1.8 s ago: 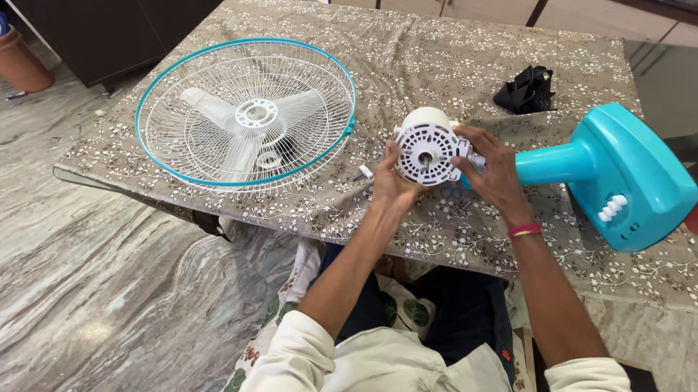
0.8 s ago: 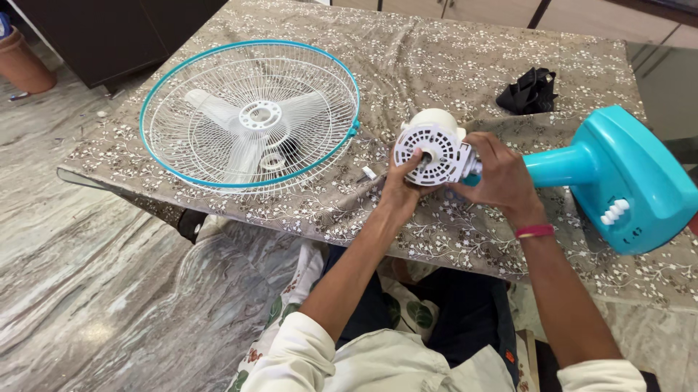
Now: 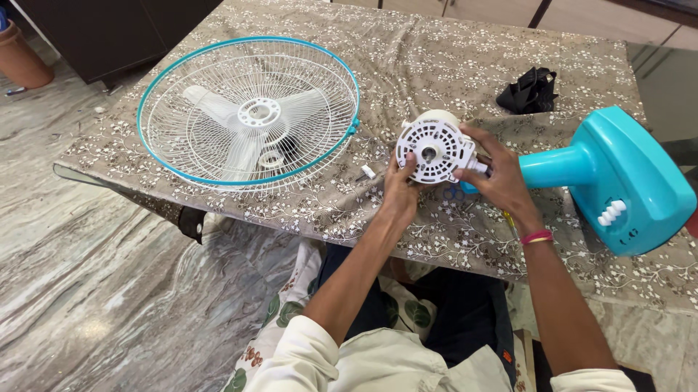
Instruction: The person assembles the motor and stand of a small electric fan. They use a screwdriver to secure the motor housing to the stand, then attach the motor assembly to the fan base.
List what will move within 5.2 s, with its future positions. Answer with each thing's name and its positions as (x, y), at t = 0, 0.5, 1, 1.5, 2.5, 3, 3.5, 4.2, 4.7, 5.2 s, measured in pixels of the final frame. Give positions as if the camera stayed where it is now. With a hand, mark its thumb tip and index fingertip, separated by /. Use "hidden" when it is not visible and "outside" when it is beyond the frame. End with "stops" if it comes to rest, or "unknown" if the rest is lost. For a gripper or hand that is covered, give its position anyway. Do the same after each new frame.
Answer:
white fan motor housing: (433, 148) (464, 136) (452, 162) (450, 160) (446, 152) (444, 149) (438, 146) (436, 156) stops
left hand: (412, 154)/(406, 140) (443, 144)/(421, 133) (455, 182)/(448, 135) (456, 195)/(447, 148) (458, 186)/(458, 144) (452, 174)/(451, 137) (449, 184)/(444, 144) (443, 175)/(424, 142) (415, 157)/(409, 137) (416, 148)/(408, 130)
right hand: (449, 174)/(461, 128) (466, 172)/(481, 122) (465, 175)/(469, 132) (463, 195)/(468, 148) (483, 160)/(468, 152) (485, 158)/(465, 145) (451, 181)/(456, 155) (481, 157)/(461, 149) (478, 159)/(458, 147) (471, 160)/(455, 152)

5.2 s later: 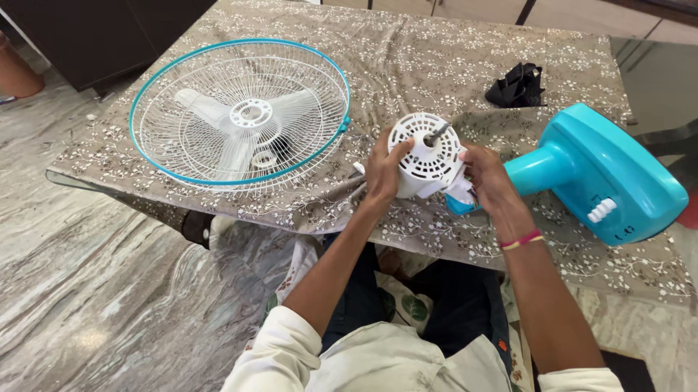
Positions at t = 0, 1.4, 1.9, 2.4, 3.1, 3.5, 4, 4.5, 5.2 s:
white fan motor housing: (424, 155) (426, 163) (432, 170) (417, 167) (425, 148) (418, 159) (423, 160) (398, 150) (398, 151)
turquoise fan stand with base: (594, 174) (599, 179) (591, 175) (599, 179) (592, 173) (593, 173) (593, 174) (612, 172) (604, 164)
left hand: (408, 145)/(400, 127) (391, 134)/(409, 142) (398, 141)/(410, 142) (377, 151)/(390, 141) (415, 159)/(421, 124) (403, 176)/(407, 148) (448, 221)/(455, 167) (439, 185)/(438, 147) (437, 188)/(441, 149)
right hand: (462, 155)/(447, 148) (454, 123)/(429, 138) (461, 154)/(436, 148) (445, 182)/(440, 156) (453, 165)/(446, 128) (450, 194)/(445, 137) (498, 193)/(464, 150) (517, 171)/(489, 132) (505, 172)/(480, 130)

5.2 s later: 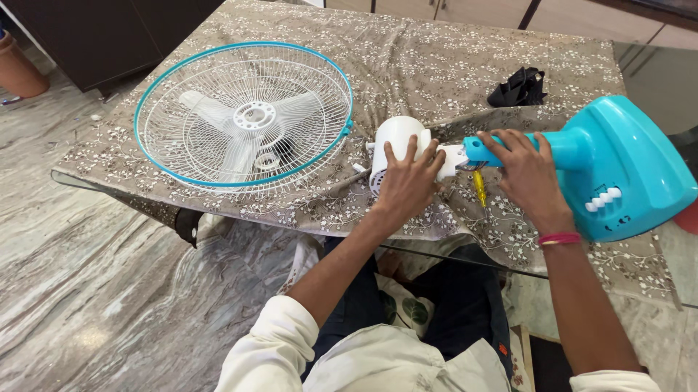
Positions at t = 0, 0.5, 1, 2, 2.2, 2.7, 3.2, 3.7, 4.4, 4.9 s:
small metal screw: hidden hidden hidden hidden (481, 155) (463, 154) (460, 156) (456, 156) (471, 156) (472, 166)
left hand: (438, 190)/(442, 151) (438, 189)/(440, 151) (437, 185)/(442, 151) (433, 191)/(442, 157) (436, 191)/(441, 158) (426, 187)/(440, 157) (429, 190)/(441, 159) (426, 191)/(440, 160) (448, 190)/(453, 132) (436, 184)/(456, 142)
right hand: (506, 173)/(480, 132) (499, 176)/(476, 135) (490, 179)/(462, 142) (459, 205)/(453, 196) (480, 174)/(482, 154) (462, 156)/(464, 146) (470, 154)/(465, 152) (459, 160)/(462, 152) (476, 156)/(479, 147) (480, 165)/(483, 158)

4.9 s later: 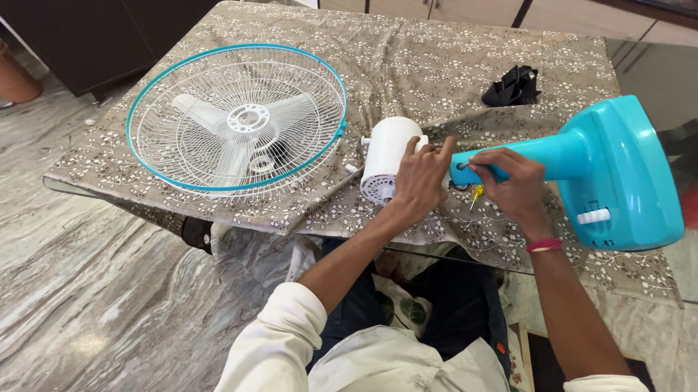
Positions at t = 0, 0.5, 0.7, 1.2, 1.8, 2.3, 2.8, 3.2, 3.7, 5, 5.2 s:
turquoise fan stand with base: (598, 171) (595, 169) (592, 164) (591, 162) (586, 157) (591, 161) (588, 162) (587, 161) (588, 165) (594, 165) (594, 165)
left hand: (430, 184)/(449, 142) (429, 181)/(447, 145) (431, 177)/(450, 147) (430, 182)/(444, 152) (444, 183)/(459, 155) (443, 190)/(460, 152) (441, 179)/(457, 152) (442, 183)/(456, 153) (452, 187)/(463, 151) (443, 184)/(448, 185) (442, 187)/(447, 188)
right hand: (473, 164)/(475, 158) (466, 165)/(467, 160) (458, 162)/(461, 159) (461, 165)/(461, 159) (484, 198)/(483, 189) (470, 191)/(474, 187) (459, 191)/(456, 190) (460, 187)/(459, 181) (472, 188)/(463, 185) (492, 178)/(480, 177) (491, 180)/(482, 179)

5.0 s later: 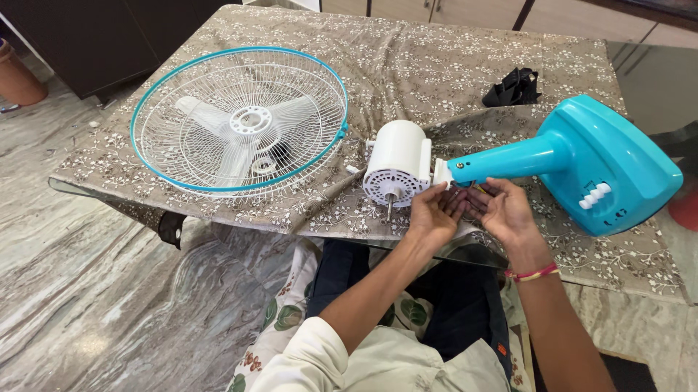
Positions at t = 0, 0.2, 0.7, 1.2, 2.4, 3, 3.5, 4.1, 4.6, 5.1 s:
yellow screwdriver: (480, 192) (480, 192) (483, 191) (505, 195) (473, 131) (468, 137) (460, 142) (475, 135) (469, 141) (465, 140)
left hand: (442, 185)/(448, 186) (442, 188)/(447, 189) (436, 190)/(447, 189) (431, 191)/(446, 189) stops
right hand: (491, 179)/(479, 178) (490, 181)/(482, 180) (477, 194)/(491, 196) (517, 210)/(502, 168) (472, 144)/(481, 99) (474, 129)/(475, 108) (469, 128)/(462, 104) (462, 132)/(476, 105) (464, 133)/(466, 104) (471, 124)/(465, 107)

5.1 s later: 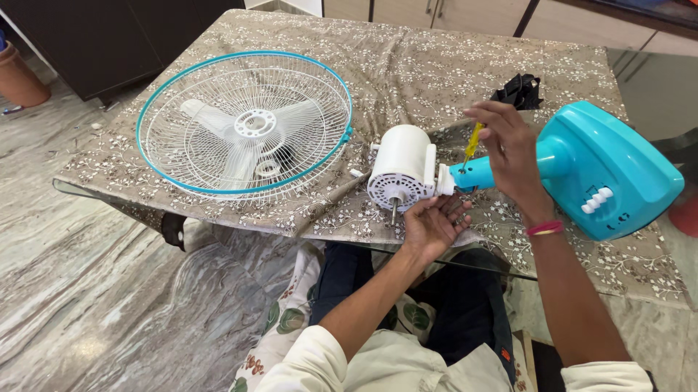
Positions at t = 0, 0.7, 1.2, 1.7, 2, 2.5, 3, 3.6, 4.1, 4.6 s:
right hand: (475, 128)/(469, 111) (466, 137)/(464, 113) (469, 137)/(463, 115) (471, 139)/(467, 114) (467, 139)/(466, 111) (474, 137)/(471, 111) (474, 138)/(475, 106) (478, 142)/(462, 115) (482, 134)/(473, 121) (465, 132)/(473, 115)

